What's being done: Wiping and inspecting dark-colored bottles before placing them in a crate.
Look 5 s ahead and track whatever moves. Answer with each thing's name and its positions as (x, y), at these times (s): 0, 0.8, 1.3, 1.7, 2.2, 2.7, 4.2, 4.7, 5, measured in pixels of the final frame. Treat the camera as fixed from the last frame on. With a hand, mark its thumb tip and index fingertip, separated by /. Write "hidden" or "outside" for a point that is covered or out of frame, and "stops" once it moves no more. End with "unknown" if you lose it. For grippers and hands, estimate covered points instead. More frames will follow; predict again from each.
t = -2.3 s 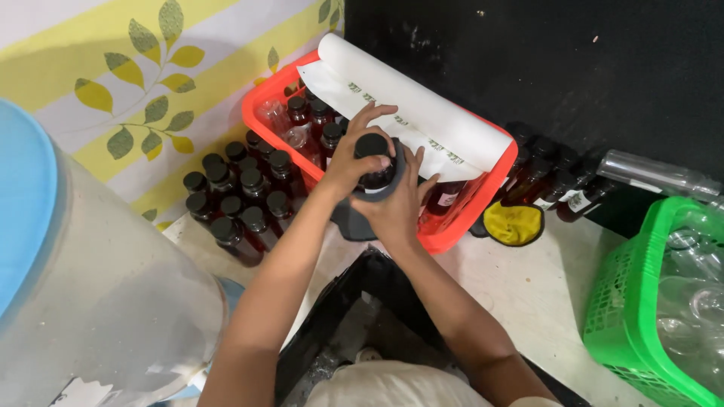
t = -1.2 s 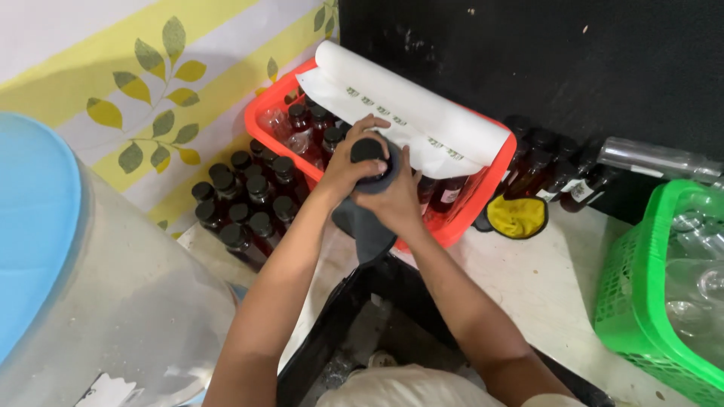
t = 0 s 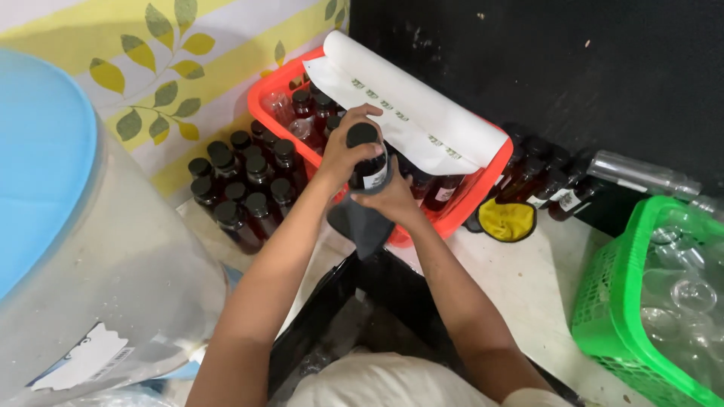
dark gray cloth: (363, 219) (370, 207) (366, 231) (364, 201) (364, 223) (368, 225) (361, 200) (373, 226) (368, 209)
right hand: (352, 202)/(384, 158) (356, 176)/(357, 134) (361, 213)/(364, 175) (355, 178)/(370, 115) (357, 206)/(379, 147) (360, 205)/(374, 160) (353, 181)/(372, 132) (354, 209)/(383, 143) (352, 192)/(373, 125)

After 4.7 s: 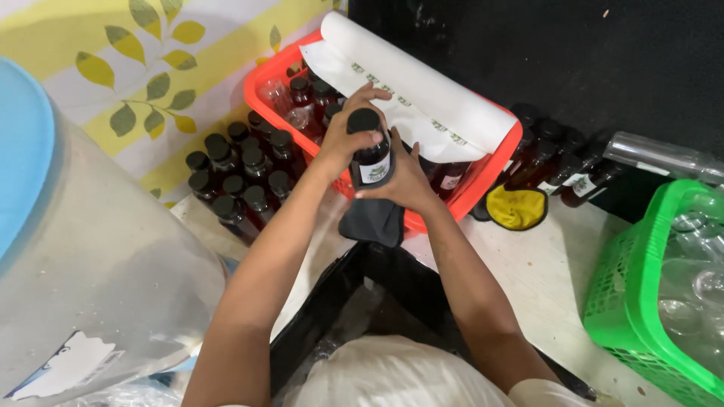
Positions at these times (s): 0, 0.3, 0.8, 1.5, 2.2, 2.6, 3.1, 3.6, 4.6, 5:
dark bottle with black cap and white label: (369, 149) (369, 140) (372, 147) (378, 129) (379, 148) (374, 127) (371, 151) (371, 139) stops
dark gray cloth: (372, 215) (365, 198) (365, 211) (374, 195) (376, 215) (365, 193) (381, 223) (367, 208) (367, 204) (376, 201)
left hand: (382, 140)/(386, 128) (386, 140)/(386, 126) (388, 138)/(385, 125) (397, 126)/(391, 113) (397, 131)/(391, 119) (394, 127)/(389, 113) (389, 135)/(383, 121) (389, 131)/(384, 119) (391, 136)/(390, 122) (392, 134)/(390, 124)
right hand: (351, 198)/(381, 127) (349, 180)/(370, 108) (353, 194)/(366, 145) (349, 169)/(383, 109) (363, 199)/(376, 156) (351, 166)/(381, 95) (348, 200)/(381, 152) (348, 180)/(381, 124) (354, 181)/(377, 105) (376, 173)/(368, 139)

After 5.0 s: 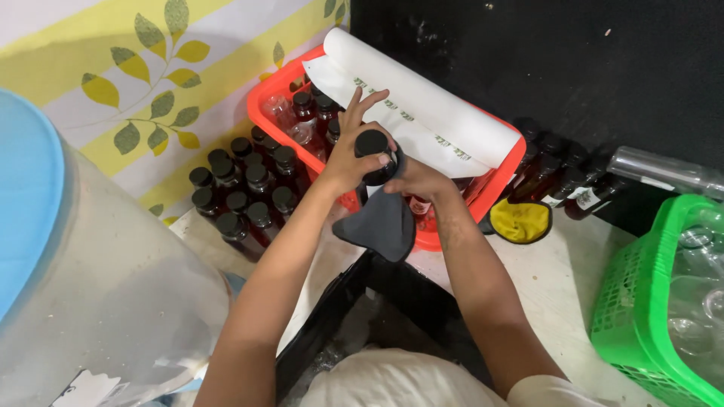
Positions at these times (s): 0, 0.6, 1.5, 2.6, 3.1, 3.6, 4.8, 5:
dark gray cloth: (380, 222) (384, 222) (364, 217) (367, 223) (368, 214) (380, 236) (363, 215) (367, 210)
right hand: (380, 194)/(371, 160) (369, 195)/(365, 132) (349, 194)/(393, 155) (356, 205)/(394, 155) (366, 190)/(374, 153) (361, 216)/(393, 168) (351, 199)/(389, 128) (367, 182)/(368, 141)

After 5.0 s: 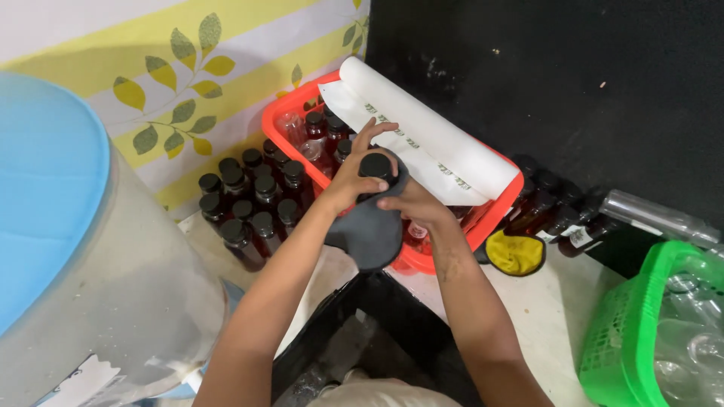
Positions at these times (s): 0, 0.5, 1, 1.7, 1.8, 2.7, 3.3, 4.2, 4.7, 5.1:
dark bottle with black cap and white label: (377, 176) (381, 185) (383, 174) (390, 177) (391, 172) (387, 171) (368, 195) (378, 175) (384, 184) (385, 175)
dark gray cloth: (369, 228) (374, 252) (376, 236) (375, 243) (372, 236) (371, 232) (363, 251) (375, 242) (376, 254) (377, 237)
left hand: (392, 188)/(397, 173) (399, 180)/(397, 165) (404, 176)/(398, 162) (408, 170)/(404, 158) (408, 171)/(404, 156) (404, 169)/(400, 158) (383, 188)/(386, 176) (398, 174)/(385, 159) (403, 170)/(389, 156) (402, 170)/(391, 157)
right hand: (372, 202)/(375, 163) (373, 230)/(371, 187) (359, 212)/(378, 153) (363, 214)/(397, 169) (366, 201)/(402, 157) (366, 208)/(399, 160) (362, 230)/(363, 188) (364, 213)/(366, 173) (360, 227)/(389, 177) (362, 210)/(374, 168)

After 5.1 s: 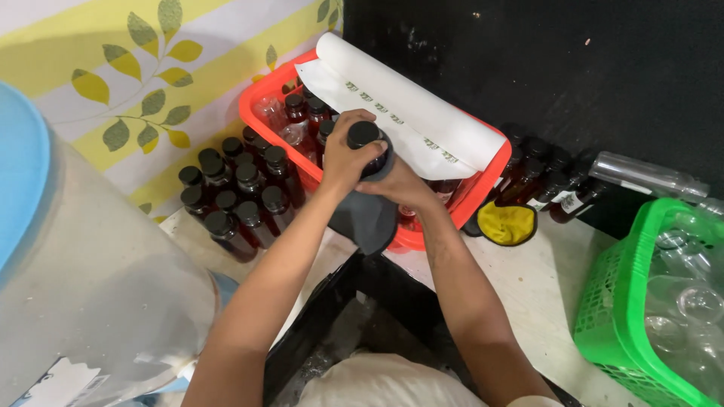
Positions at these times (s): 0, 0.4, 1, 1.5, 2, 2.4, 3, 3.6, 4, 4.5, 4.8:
dark bottle with black cap and white label: (369, 151) (367, 162) (362, 160) (363, 153) (358, 164) (359, 166) (361, 167) (362, 147) (356, 163) (356, 148) (359, 151)
dark gray cloth: (365, 216) (364, 231) (365, 225) (358, 214) (362, 228) (362, 238) (360, 234) (353, 211) (357, 230) (353, 214) (357, 216)
left hand: (385, 145)/(374, 132) (385, 145)/(377, 135) (379, 153)/(375, 140) (381, 151)/(375, 138) (373, 155)/(369, 141) (375, 152)/(370, 139) (378, 150)/(368, 138) (381, 148)/(373, 134) (373, 154)/(371, 143) stops
right hand: (347, 190)/(358, 145) (341, 206)/(373, 153) (344, 199)/(368, 148) (343, 191)/(370, 133) (340, 209)/(362, 156) (342, 212)/(366, 151) (342, 215)/(374, 165) (347, 181)/(361, 125) (346, 205)/(355, 162) (337, 187)/(359, 122) (337, 186)/(351, 143)

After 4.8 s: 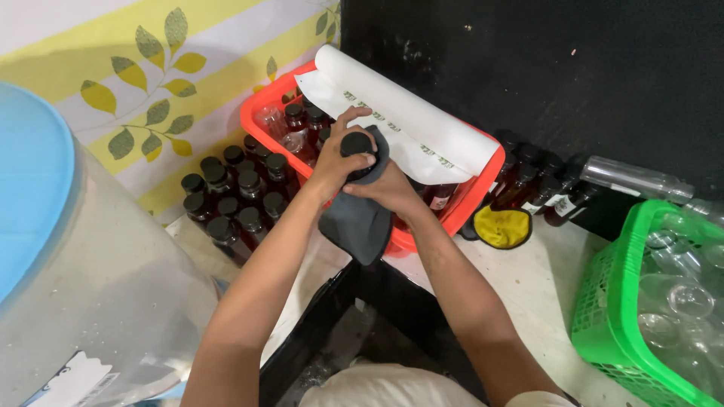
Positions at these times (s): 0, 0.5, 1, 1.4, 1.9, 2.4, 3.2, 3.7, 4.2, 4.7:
dark bottle with black cap and white label: (359, 156) (361, 170) (364, 163) (365, 170) (366, 161) (366, 168) (367, 172) (364, 168) (370, 160) (368, 165)
dark gray cloth: (358, 219) (360, 235) (360, 223) (365, 241) (366, 223) (360, 237) (374, 249) (364, 234) stops
right hand: (338, 191)/(351, 150) (340, 213)/(370, 157) (342, 201)/(362, 160) (342, 216)/(375, 158) (338, 201)/(377, 150) (344, 210)/(378, 158) (345, 221)/(376, 169) (345, 213)/(363, 164) (347, 197)/(373, 152) (349, 205)/(363, 170)

